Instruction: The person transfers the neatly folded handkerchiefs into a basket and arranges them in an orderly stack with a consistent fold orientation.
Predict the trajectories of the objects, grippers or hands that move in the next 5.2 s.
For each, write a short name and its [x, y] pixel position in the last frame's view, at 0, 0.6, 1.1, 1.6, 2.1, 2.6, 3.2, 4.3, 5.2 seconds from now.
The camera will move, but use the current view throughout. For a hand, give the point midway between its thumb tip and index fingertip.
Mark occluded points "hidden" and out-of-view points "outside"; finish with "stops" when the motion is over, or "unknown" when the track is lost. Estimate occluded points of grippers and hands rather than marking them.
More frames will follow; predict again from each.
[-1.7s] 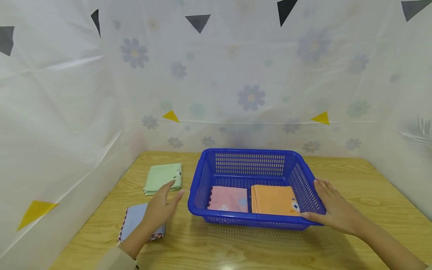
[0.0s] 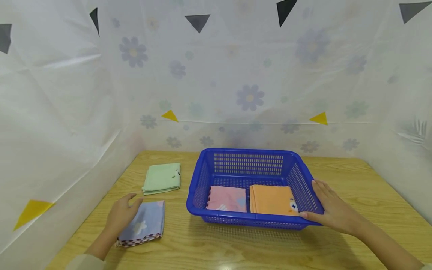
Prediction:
light blue handkerchief with checkered trim: [142, 223] [142, 223] [142, 223] [142, 223] [143, 223] [143, 223] [144, 222] [145, 221] [156, 217]
left hand: [141, 197] [127, 202] [122, 207] [123, 209] unknown

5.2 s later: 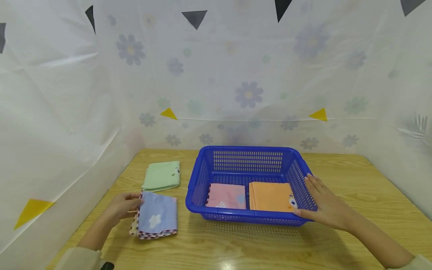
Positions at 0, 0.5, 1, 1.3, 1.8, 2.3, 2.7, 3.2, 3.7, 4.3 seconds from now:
light blue handkerchief with checkered trim: [156, 215] [161, 211] [165, 204] [168, 200] [170, 193] [173, 186] [172, 180] [172, 171] [175, 163] [189, 163]
left hand: [144, 199] [150, 193] [157, 185] [160, 182] [161, 174] [164, 167] [164, 161] [163, 153] [167, 146] [177, 145]

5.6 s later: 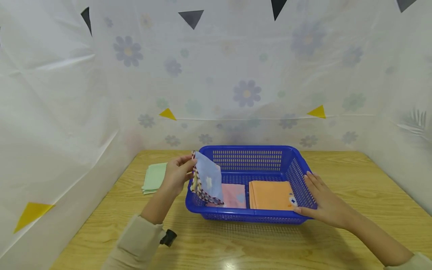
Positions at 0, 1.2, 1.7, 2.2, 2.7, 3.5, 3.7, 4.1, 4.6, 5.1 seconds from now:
light blue handkerchief with checkered trim: [207, 179] [219, 184] [225, 186] [231, 187] [234, 187] [233, 189] [230, 190] [226, 191] [222, 194] [222, 194]
left hand: [198, 159] [212, 166] [217, 167] [223, 169] [227, 167] [225, 171] [222, 174] [218, 176] [213, 170] [203, 164]

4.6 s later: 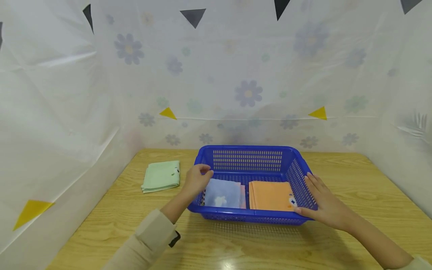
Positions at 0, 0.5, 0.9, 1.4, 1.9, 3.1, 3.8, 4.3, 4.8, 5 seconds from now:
left hand: [213, 170] [203, 164] [192, 162] [182, 164] [171, 165] [149, 177] [145, 183] [147, 187] stops

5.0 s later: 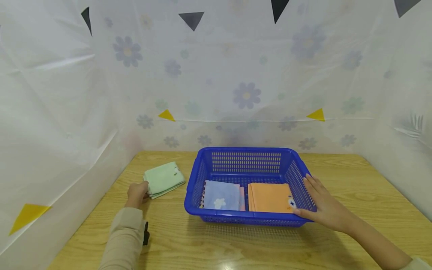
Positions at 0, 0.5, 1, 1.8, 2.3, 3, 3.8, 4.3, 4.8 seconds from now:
left hand: [145, 189] [148, 186] [151, 183] [148, 182] [152, 182] [159, 182] [160, 182] [162, 180] [162, 175]

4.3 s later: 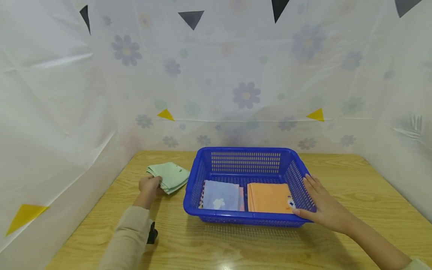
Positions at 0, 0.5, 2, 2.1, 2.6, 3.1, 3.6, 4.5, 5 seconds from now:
light green handkerchief: [169, 177] [169, 175] [170, 167] [170, 165] [172, 154] [175, 147] [181, 145] [200, 150] [208, 153]
left hand: [160, 180] [160, 175] [162, 160] [162, 159] [166, 148] [170, 140] [175, 137] [194, 141] [201, 143]

